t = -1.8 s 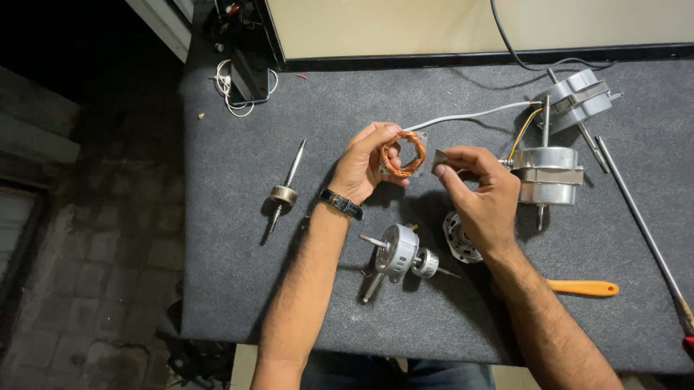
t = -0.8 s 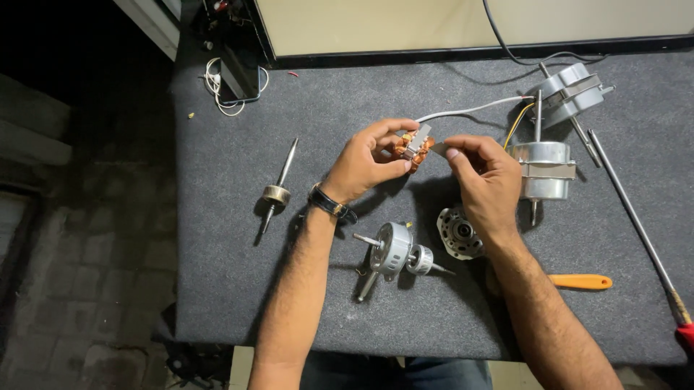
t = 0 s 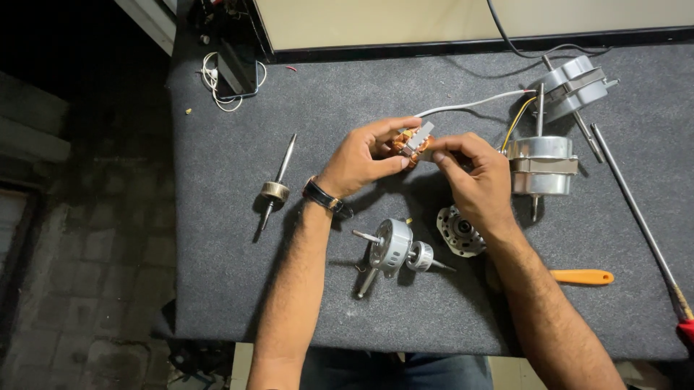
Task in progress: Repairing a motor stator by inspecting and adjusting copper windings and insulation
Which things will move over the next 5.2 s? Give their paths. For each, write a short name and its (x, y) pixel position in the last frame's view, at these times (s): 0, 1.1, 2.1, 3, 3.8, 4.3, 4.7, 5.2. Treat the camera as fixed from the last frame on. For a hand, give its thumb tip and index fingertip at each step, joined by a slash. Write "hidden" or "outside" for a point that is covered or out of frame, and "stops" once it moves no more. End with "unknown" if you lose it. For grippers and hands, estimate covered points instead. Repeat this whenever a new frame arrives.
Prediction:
copper-wound motor stator: (413, 142) (416, 148) (417, 151) (413, 135) (423, 131) stops
small flat metal blade: (428, 155) (432, 150) (429, 152) (435, 145) stops
left hand: (410, 163)/(420, 118) (419, 162)/(421, 117) (418, 155)/(423, 124) (416, 140)/(410, 108) (431, 146)/(428, 114) (424, 140)/(420, 111) (427, 141)/(423, 113) (428, 143)/(424, 118)
right hand: (432, 154)/(427, 145) (439, 147)/(442, 139) (437, 146)/(439, 140) (438, 151)/(448, 131) (443, 148)/(450, 138) stops

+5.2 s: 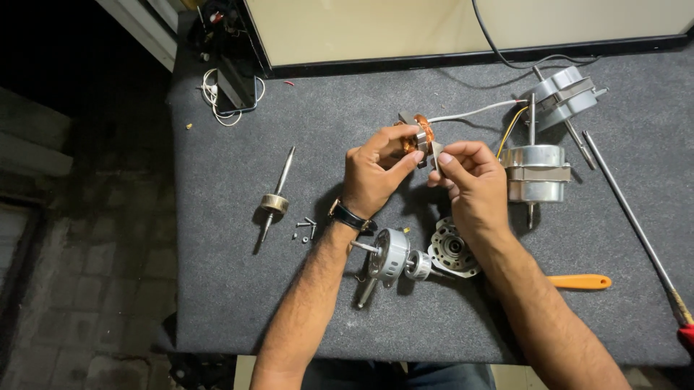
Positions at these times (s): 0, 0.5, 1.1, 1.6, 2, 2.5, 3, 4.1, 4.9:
copper-wound motor stator: (418, 139) (420, 140) (421, 140) (418, 136) (419, 138) (419, 139) (413, 144) (406, 158) (382, 140)
small flat metal blade: (436, 155) (439, 155) (439, 152) (440, 161) (439, 158) (432, 158) (433, 155) (420, 166) (448, 150)
left hand: (423, 153)/(419, 129) (425, 156)/(420, 134) (426, 157)/(423, 134) (417, 152)/(416, 127) (418, 152)/(420, 128) (416, 157)/(418, 134) (411, 147)/(409, 123) (407, 150)/(412, 131) (369, 125)/(367, 116)
right hand: (442, 157)/(448, 151) (442, 157)/(447, 152) (444, 152)/(452, 147) (443, 154)/(447, 147) (445, 155)/(447, 147) (437, 156)/(444, 149) (441, 158)/(443, 148) (414, 168)/(416, 161) (449, 158)/(448, 157)

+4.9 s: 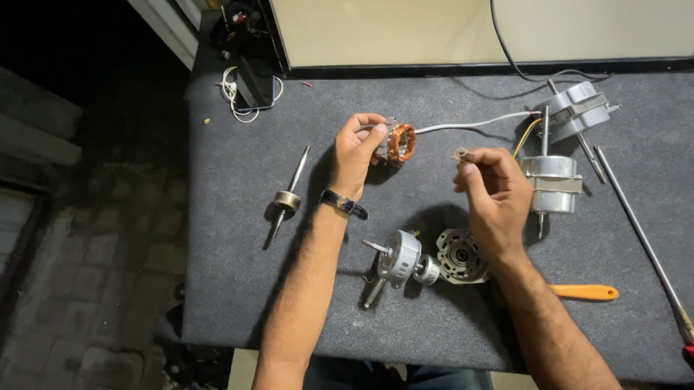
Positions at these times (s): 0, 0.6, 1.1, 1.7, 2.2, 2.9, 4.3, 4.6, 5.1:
copper-wound motor stator: (397, 143) (391, 141) (405, 156) (407, 182) (410, 172) (413, 177) (386, 175) stops
small flat metal blade: (464, 156) (429, 175) (444, 162) (441, 163) (445, 162) (434, 172) (410, 192) (405, 196) (419, 182)
tangled scrap of copper wire: (460, 155) (413, 170) stops
left hand: (385, 128)/(384, 120) (369, 123)/(373, 116) (408, 150)/(416, 132) (404, 154)/(408, 139) (407, 165)/(421, 146) (418, 180)/(429, 150) (391, 130)/(392, 140) (386, 124)/(384, 132) (386, 157)/(401, 143)
right hand: (465, 163)/(463, 162) (426, 186)/(434, 178) (443, 169)/(447, 168) (443, 169)/(444, 167) (451, 164)/(452, 160) (439, 172)/(439, 173) (414, 191)/(411, 195) (414, 193)/(411, 197) (425, 183)/(422, 183)

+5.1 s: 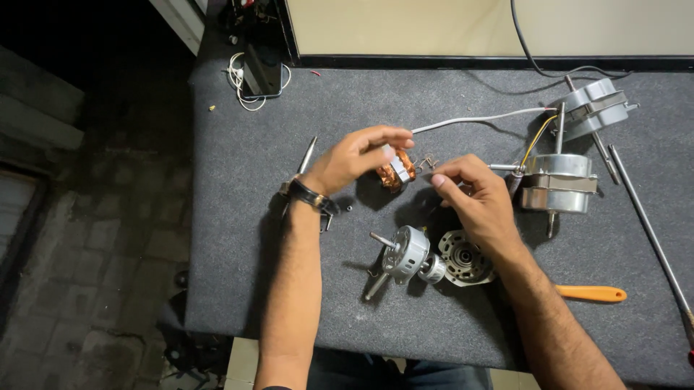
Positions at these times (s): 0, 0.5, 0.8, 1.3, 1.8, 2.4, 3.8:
copper-wound motor stator: (397, 169) (408, 160) (417, 155) (418, 156) (423, 158) (427, 164) (433, 157)
small flat metal blade: (429, 178) (439, 166) (443, 166) (439, 167) (441, 168) (441, 171) (451, 174)
left hand: (398, 150)/(412, 137) (411, 173)/(418, 142) (423, 173)/(425, 138) (425, 174)/(423, 141) (433, 179)/(432, 146) (426, 170)/(436, 146) (432, 174)/(447, 140)
right hand: (436, 179)/(432, 178) (443, 172)/(443, 165) (449, 168)/(448, 158) (445, 168)/(447, 160) (447, 168)/(450, 163) (449, 168)/(451, 165) (456, 170)/(453, 168)

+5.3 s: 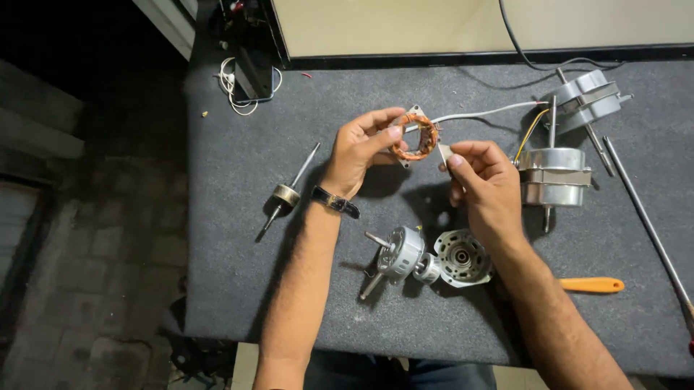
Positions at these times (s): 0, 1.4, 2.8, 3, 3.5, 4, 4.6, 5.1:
copper-wound motor stator: (413, 136) (421, 165) (415, 165) stops
small flat metal blade: (445, 153) (440, 162) (442, 168) (437, 167) (438, 167) (436, 162) (440, 166) (436, 169)
left hand: (401, 129)/(401, 112) (422, 172)/(427, 144) (415, 166)/(418, 143) (416, 167)/(418, 144) (416, 164)/(416, 141) stops
right hand: (452, 157)/(455, 148) (448, 162)/(449, 151) (449, 163)/(450, 158) (448, 163)/(448, 159) (443, 162)/(442, 154) (448, 160)/(448, 154) (447, 162)/(447, 155) (444, 165)/(441, 157)

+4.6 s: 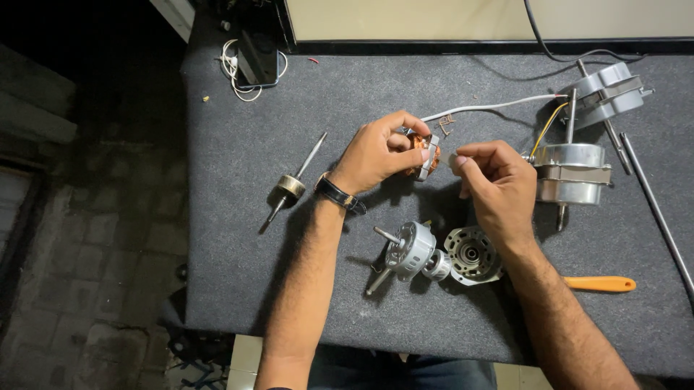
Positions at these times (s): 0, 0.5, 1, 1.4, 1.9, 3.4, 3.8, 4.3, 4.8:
copper-wound motor stator: (426, 156) (426, 156) (424, 157) (421, 159) (427, 168) (431, 159) (441, 150) (436, 145) (421, 138)
small flat metal blade: (452, 160) (448, 162) (441, 164) (450, 152) (447, 168) (453, 159) (467, 155) (467, 157) (483, 159)
left hand: (429, 156)/(428, 134) (428, 155)/(428, 134) (425, 152)/(431, 135) (422, 150)/(431, 135) (429, 164)/(438, 146) (425, 152)/(440, 129) (424, 146)/(443, 123) (411, 136)/(433, 118) (405, 124)/(427, 109)
right hand: (460, 156)/(460, 148) (457, 159)/(454, 150) (446, 161)/(445, 151) (460, 152)/(462, 143) (457, 164)/(460, 151) (459, 155)/(459, 147) (474, 154)/(474, 142) (477, 160)/(475, 148) (487, 165)/(488, 154)

